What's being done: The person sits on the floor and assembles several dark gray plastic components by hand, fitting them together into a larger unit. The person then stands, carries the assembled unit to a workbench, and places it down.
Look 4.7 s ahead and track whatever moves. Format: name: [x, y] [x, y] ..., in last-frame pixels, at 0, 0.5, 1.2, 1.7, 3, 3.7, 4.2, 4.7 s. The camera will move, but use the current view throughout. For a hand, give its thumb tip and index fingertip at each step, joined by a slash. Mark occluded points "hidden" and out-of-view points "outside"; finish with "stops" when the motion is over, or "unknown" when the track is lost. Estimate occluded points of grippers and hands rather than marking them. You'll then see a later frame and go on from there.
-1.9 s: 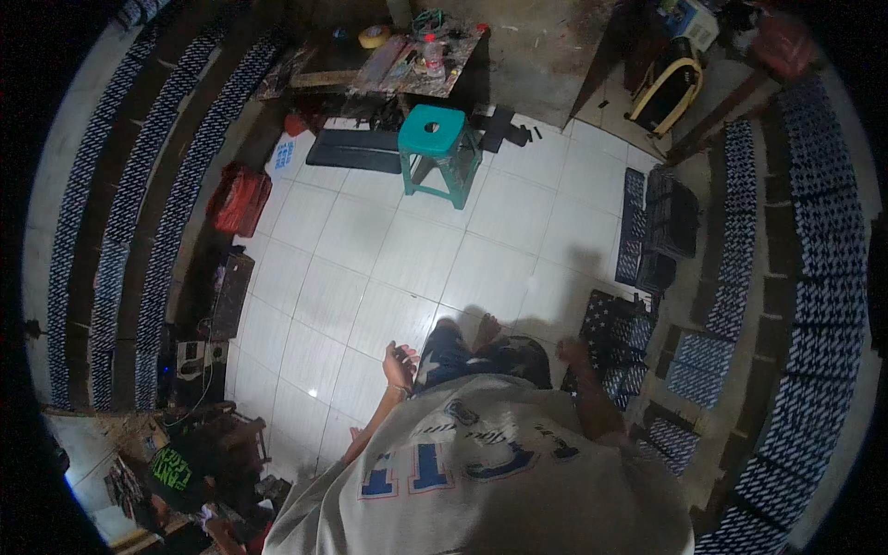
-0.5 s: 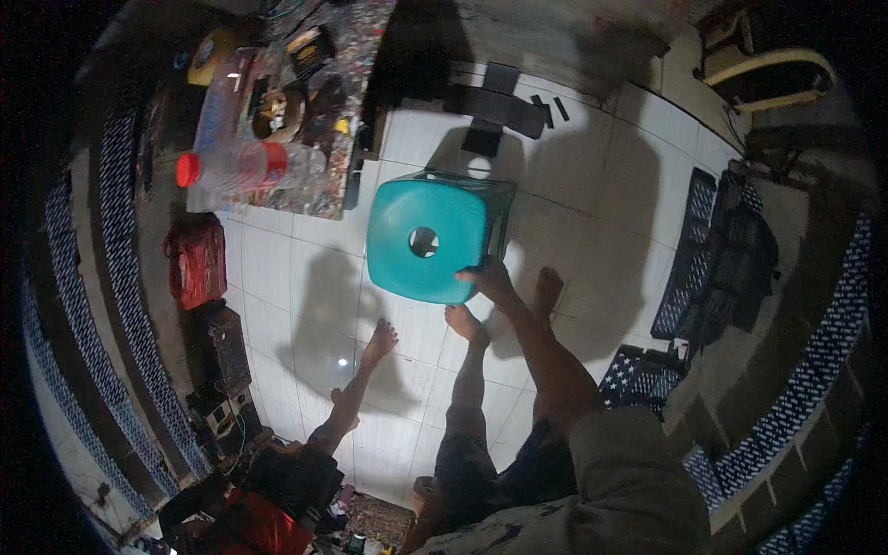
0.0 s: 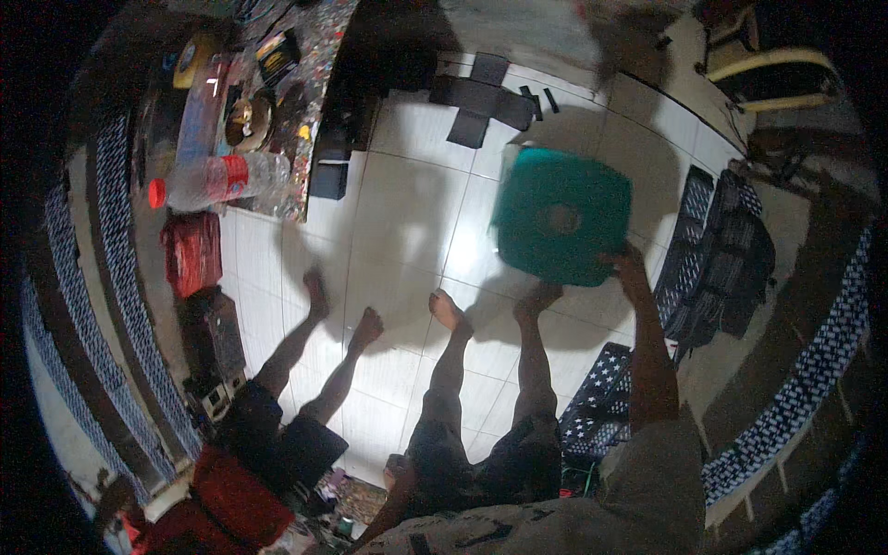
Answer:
teal plastic stool: [561, 218] [627, 167] [625, 126] stops
stack of dark gray strips: [481, 101] [481, 101] [481, 101] [481, 101] [484, 88] [453, 73] [449, 249] [370, 397]
left hand: [410, 459]/[405, 462] [441, 459]/[437, 465] [413, 359]/[412, 357] [442, 329]/[424, 331] [463, 340]/[447, 341] [466, 337]/[452, 335] [395, 282]/[422, 243] [314, 429]/[308, 376]
right hand: [602, 256]/[607, 238] [683, 225]/[685, 211] [543, 207]/[540, 203] [525, 112]/[532, 103] [515, 93]/[527, 90] [468, 71]/[482, 70] [455, 256]/[467, 245] [457, 432]/[462, 420]

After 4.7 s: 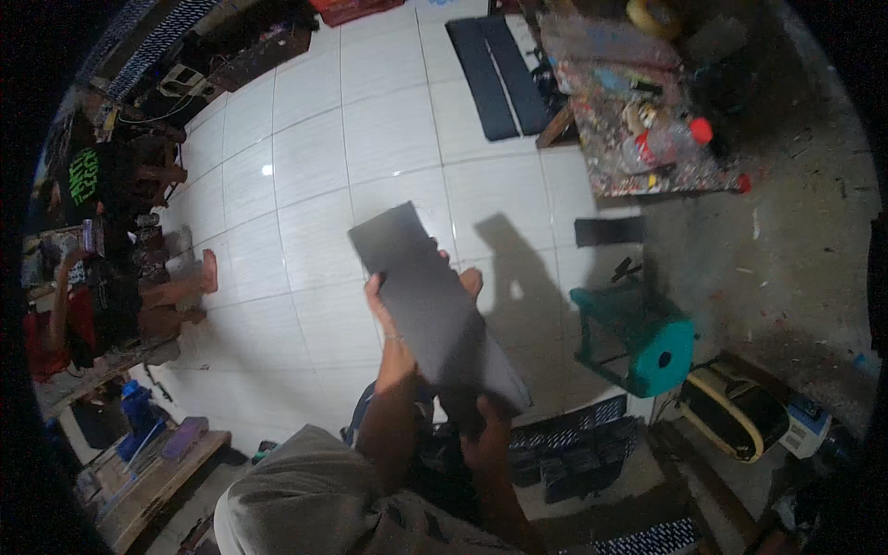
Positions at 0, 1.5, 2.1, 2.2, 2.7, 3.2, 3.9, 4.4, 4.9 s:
stack of dark gray strips: [437, 316] [362, 126] [418, 114] [417, 123] [417, 127] [415, 132] [425, 100] [422, 102] [413, 130]
left hand: [365, 280]/[423, 242] [338, 186]/[349, 181] [380, 124]/[388, 123] [382, 127]/[388, 126] [389, 132]/[398, 126] [391, 142]/[399, 140] [401, 104]/[400, 95] [399, 109]/[405, 91] [386, 143]/[395, 140]
right hand: [472, 407]/[471, 399] [397, 162]/[418, 155] [456, 156]/[462, 158] [452, 156]/[458, 159] [455, 157]/[460, 160] [444, 158]/[454, 151] [457, 117]/[463, 108] [459, 123]/[463, 111] [456, 163]/[460, 158]

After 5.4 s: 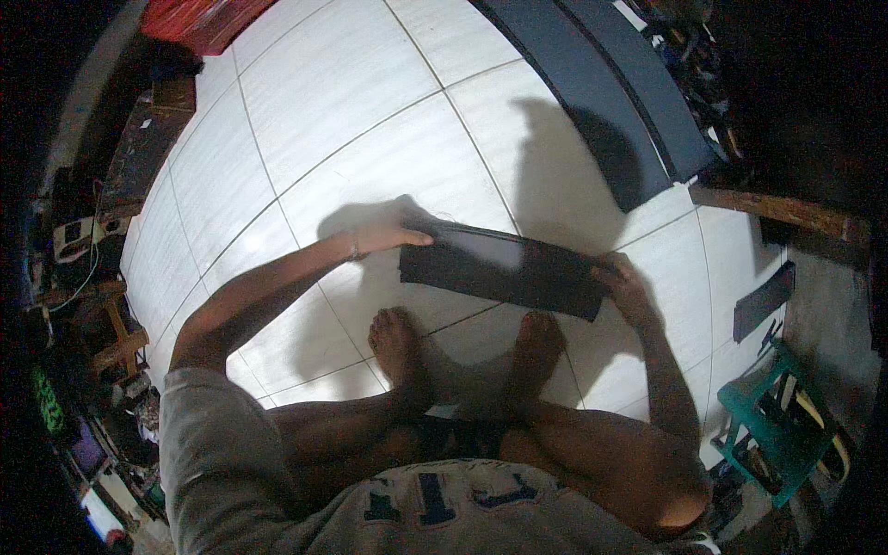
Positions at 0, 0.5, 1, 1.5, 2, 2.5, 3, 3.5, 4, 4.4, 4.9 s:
stack of dark gray strips: [502, 268] [500, 266] [539, 262] [594, 281] [550, 222] [592, 72] [587, 105] [584, 61] [555, 60] [553, 62] [553, 55]
left hand: [438, 242]/[433, 225] [415, 252]/[406, 230] [459, 229]/[447, 197] [535, 229]/[530, 196] [475, 158]/[469, 132] outside [535, 26]/[533, 16] outside outside outside [508, 77]/[485, 52]
right hand: [594, 272]/[592, 263] [572, 285]/[595, 268] [608, 291]/[617, 272] [642, 327]/[638, 315] [604, 289]/[608, 272] [653, 142]/[658, 119] [631, 162]/[635, 160] [627, 144]/[629, 119] [595, 105]/[609, 101] [591, 113]/[612, 108] [602, 127]/[605, 111]

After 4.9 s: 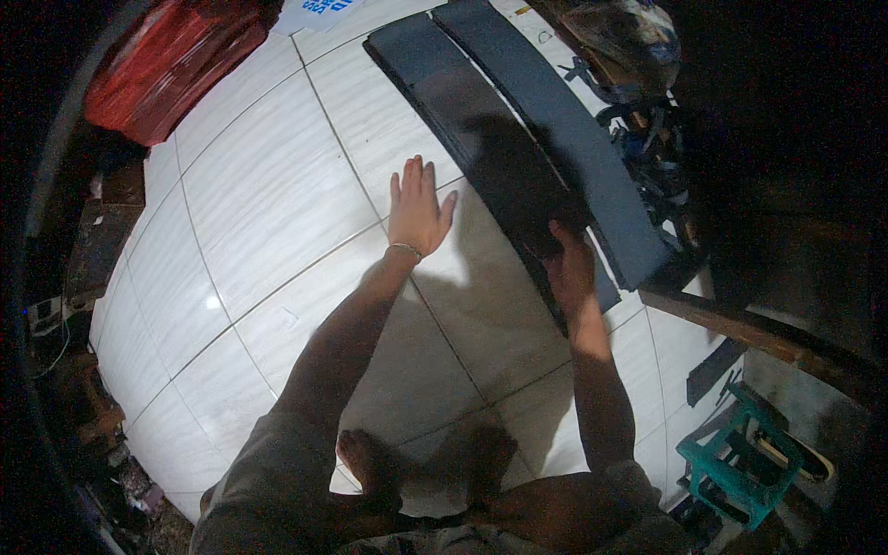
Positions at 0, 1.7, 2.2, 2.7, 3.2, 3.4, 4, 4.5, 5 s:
stack of short dark rectangular sheets: hidden hidden hidden hidden hidden hidden [631, 403] [358, 390] [381, 379]
left hand: [449, 195]/[425, 165] [486, 239]/[468, 210] [489, 236]/[468, 209] [487, 237]/[468, 209] [485, 238]/[466, 209] [487, 237]/[467, 209] [449, 272]/[433, 251] [259, 363]/[318, 349] [348, 383]/[356, 369]
right hand: [548, 245]/[553, 224] [736, 277]/[722, 267] [743, 254]/[729, 245] [742, 249]/[730, 242] [748, 250]/[739, 246] [758, 265]/[752, 261] [655, 427]/[665, 406] [398, 408]/[391, 348] [403, 372]/[409, 366]

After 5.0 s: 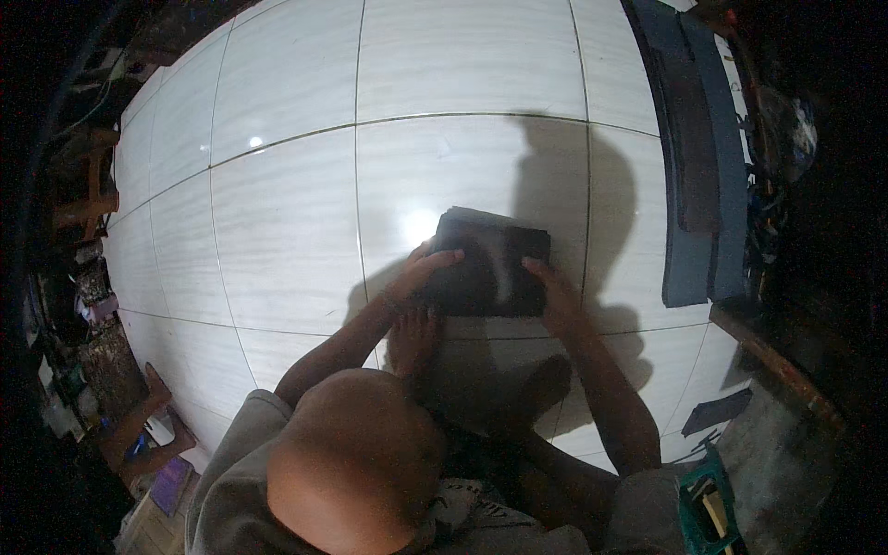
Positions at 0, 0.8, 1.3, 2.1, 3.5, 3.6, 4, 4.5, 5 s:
stack of short dark rectangular sheets: [488, 266] [481, 260] [482, 251] [481, 250] [491, 198] [485, 205] [481, 223] [469, 242] [465, 241]
left hand: [457, 250]/[460, 244] [452, 246]/[443, 245] [453, 250]/[447, 223] [459, 257]/[432, 217] [449, 222]/[439, 186] [443, 228]/[434, 187] [437, 242]/[437, 199] [431, 251]/[426, 228] [429, 253]/[428, 207]
right hand: [521, 269]/[517, 269] [508, 261]/[516, 252] [503, 261]/[521, 238] [497, 249]/[512, 229] [508, 236]/[524, 205] [508, 240]/[527, 207] [502, 263]/[519, 223] [497, 256]/[502, 234] [478, 257]/[497, 222]

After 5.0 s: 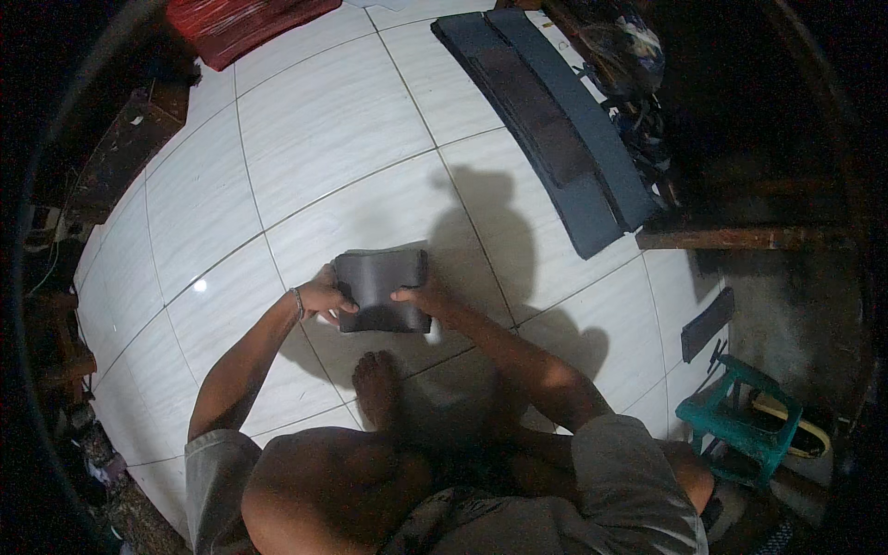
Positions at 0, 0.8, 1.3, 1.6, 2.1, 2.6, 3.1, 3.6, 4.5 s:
stack of short dark rectangular sheets: [382, 290] [391, 288] [450, 241] [522, 179] [558, 60] [548, 100] [557, 99] [552, 105] [548, 106]
left hand: [355, 311]/[345, 276] [368, 281]/[362, 277] [402, 240]/[422, 247] [429, 235]/[425, 232] [416, 232]/[402, 197] stops
right hand: [394, 296]/[400, 263] [405, 295]/[404, 270] [456, 244]/[473, 209] [540, 171]/[547, 169] [573, 64]/[572, 67] [560, 104]/[558, 108] [570, 103]/[566, 106] [560, 110]/[563, 116] [619, 237]/[617, 243]

